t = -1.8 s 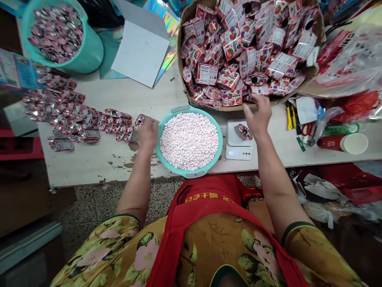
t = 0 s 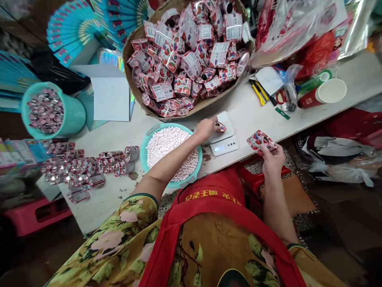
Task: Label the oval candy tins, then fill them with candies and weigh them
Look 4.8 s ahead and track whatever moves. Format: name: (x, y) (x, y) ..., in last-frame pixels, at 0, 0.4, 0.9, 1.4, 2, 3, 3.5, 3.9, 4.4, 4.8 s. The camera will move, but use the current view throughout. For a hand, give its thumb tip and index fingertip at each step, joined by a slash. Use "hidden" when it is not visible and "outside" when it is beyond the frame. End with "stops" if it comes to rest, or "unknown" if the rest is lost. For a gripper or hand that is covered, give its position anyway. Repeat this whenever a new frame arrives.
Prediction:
oval candy tin with strawberry label: (219, 128) (219, 128) (219, 128) (219, 128) (219, 127) (132, 170) (136, 169) (134, 171) stops
oval candy tin with strawberry label: (261, 143) (259, 141) (255, 145) (259, 148) (255, 148) (197, 148) (201, 150) (198, 151) (193, 149) (185, 149)
left hand: (220, 128)/(217, 125) (208, 112)/(204, 118) (208, 128)/(206, 129) (220, 129)/(218, 124) (215, 129)/(215, 125) (132, 173)/(129, 173) (132, 167)/(131, 171) (123, 168)/(127, 170) (169, 147)/(167, 144) (168, 145)/(170, 147)
right hand: (261, 145)/(269, 143) (258, 143)/(267, 141) (254, 148)/(263, 145) (258, 150)/(266, 148) (253, 149)/(262, 148) (190, 154)/(194, 143) (193, 154)/(198, 145) (190, 159)/(198, 147) (186, 156)/(191, 143) (175, 157)/(179, 143)

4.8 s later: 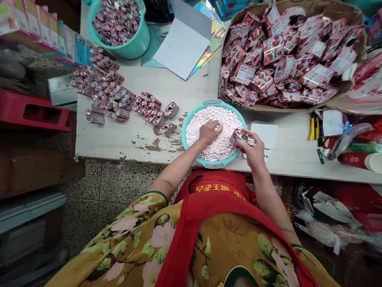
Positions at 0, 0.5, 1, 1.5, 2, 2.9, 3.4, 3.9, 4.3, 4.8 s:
oval candy tin with strawberry label: (244, 139) (223, 139) (225, 136) (228, 135) (232, 134) (264, 133) stops
oval candy tin with strawberry label: hidden hidden hidden hidden hidden hidden (288, 86) (300, 101) (232, 129) (222, 130)
left hand: (220, 126)/(219, 128) (220, 117)/(219, 124) (225, 110)/(220, 121) (236, 107)/(228, 116) (243, 102)/(240, 114) (228, 128)/(222, 123) (221, 122)/(217, 122) (207, 105)/(212, 115) (210, 97)/(215, 110) (216, 97)/(218, 109)
right hand: (236, 141)/(242, 130) (218, 144)/(219, 133) (218, 141)/(219, 131) (222, 140)/(224, 130) (225, 137)/(228, 129) (282, 111)/(289, 106) (283, 90)/(293, 87) (308, 103)/(306, 93) (226, 134)/(229, 122) (216, 134)/(217, 125)

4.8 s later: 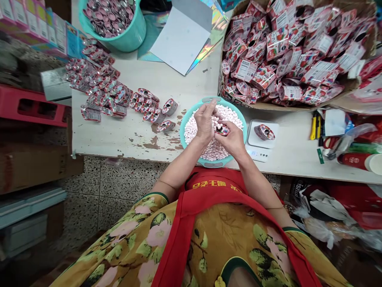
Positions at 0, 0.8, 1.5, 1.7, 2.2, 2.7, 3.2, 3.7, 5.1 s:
oval candy tin with strawberry label: (221, 129) (224, 126) (226, 129) (227, 129) (243, 137) (226, 135) (226, 134) (291, 163) (281, 171)
left hand: (215, 95)/(218, 108) (224, 95)/(225, 106) (230, 102)/(234, 108) (226, 100)/(230, 107) (226, 126)/(222, 126) (211, 99)/(218, 116) (212, 94)/(220, 111) (268, 127)/(261, 129) (260, 135)/(253, 136)
right hand: (215, 133)/(216, 124) (217, 131)/(220, 123) (218, 132)/(223, 120) (220, 132)/(225, 120) (238, 140)/(243, 131) (222, 139)/(224, 130) (223, 138)/(225, 128) (291, 161)/(299, 157) (282, 170)/(287, 167)

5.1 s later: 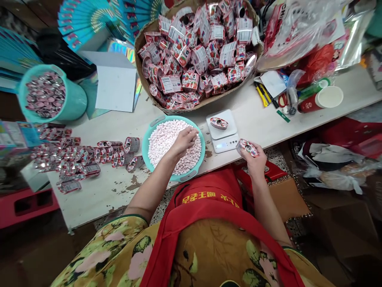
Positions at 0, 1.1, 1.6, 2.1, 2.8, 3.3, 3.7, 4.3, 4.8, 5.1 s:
oval candy tin with strawberry label: (218, 123) (218, 123) (218, 123) (204, 111) (135, 128) stops
oval candy tin with strawberry label: (248, 149) (243, 144) (232, 150) (231, 128) (220, 122) stops
oval candy tin with strawberry label: (171, 84) (171, 84) (171, 84) (171, 84) (170, 81) (185, 93) (206, 117) (174, 146) (172, 143) (172, 142)
left hand: (200, 131)/(197, 134) (213, 130)/(211, 132) (228, 140)/(229, 140) (197, 116)/(196, 115) (151, 130)/(154, 131) (172, 136)/(170, 136) (174, 137)/(174, 138) (145, 131)/(152, 136) (148, 125)/(153, 135) (149, 122)/(153, 133)
right hand: (241, 149)/(248, 143) (236, 146)/(242, 139) (226, 151)/(230, 143) (225, 130)/(230, 123) (170, 86)/(170, 75) (181, 96)/(184, 82) (200, 118)/(204, 105) (170, 152)/(167, 143) (168, 149)/(167, 141) (167, 149)/(166, 140)

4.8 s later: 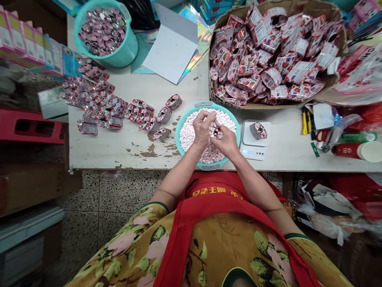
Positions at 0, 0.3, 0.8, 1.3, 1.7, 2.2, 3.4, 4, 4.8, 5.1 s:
oval candy tin with strawberry label: (258, 131) (258, 131) (258, 131) (258, 131) (258, 131) (258, 131) (258, 131) (258, 131) (261, 132) (202, 109)
oval candy tin with strawberry label: (217, 133) (218, 132) (221, 131) (222, 134) (222, 135) (264, 151) (298, 162) (299, 166) (288, 151) (268, 132)
left hand: (215, 109)/(211, 120) (218, 107)/(212, 117) (227, 108)/(219, 113) (231, 108)/(223, 114) (226, 104)/(220, 111) (219, 119)/(215, 121) (254, 126)/(256, 125) (263, 131)/(268, 131) (260, 131)/(258, 133) (204, 114)/(199, 117)
right hand: (211, 138)/(212, 129) (211, 137)/(212, 128) (213, 137)/(215, 130) (215, 137)/(216, 130) (216, 139)/(216, 131) (256, 153)/(262, 143) (291, 161)/(298, 156) (293, 164)/(296, 160) (282, 151)/(287, 146) (261, 134)/(267, 129)

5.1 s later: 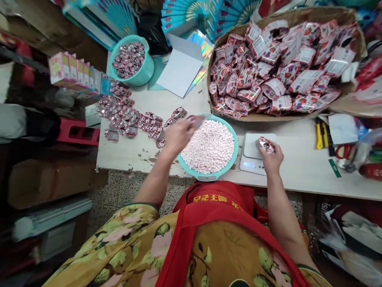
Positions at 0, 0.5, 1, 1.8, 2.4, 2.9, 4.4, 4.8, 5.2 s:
oval candy tin with strawberry label: (196, 122) (167, 146) stops
oval candy tin with strawberry label: hidden (232, 101) (259, 95) (211, 147) (205, 142) (207, 141) (214, 143) (263, 158) (298, 183)
left hand: (195, 127)/(192, 130) (170, 144)/(169, 144) (209, 142)/(205, 137) (194, 122)/(195, 129) (192, 115)/(195, 127) (196, 111)/(197, 123) (193, 106)/(198, 120) (237, 135)/(234, 136) (269, 144)/(266, 147)
right hand: (260, 147)/(268, 142) (225, 102)/(235, 97) (256, 100)/(257, 96) (205, 152)/(206, 140) (199, 146)/(201, 137) (201, 146)/(203, 135) (208, 146)/(212, 135) (254, 161)/(262, 151) (291, 182)/(304, 178)

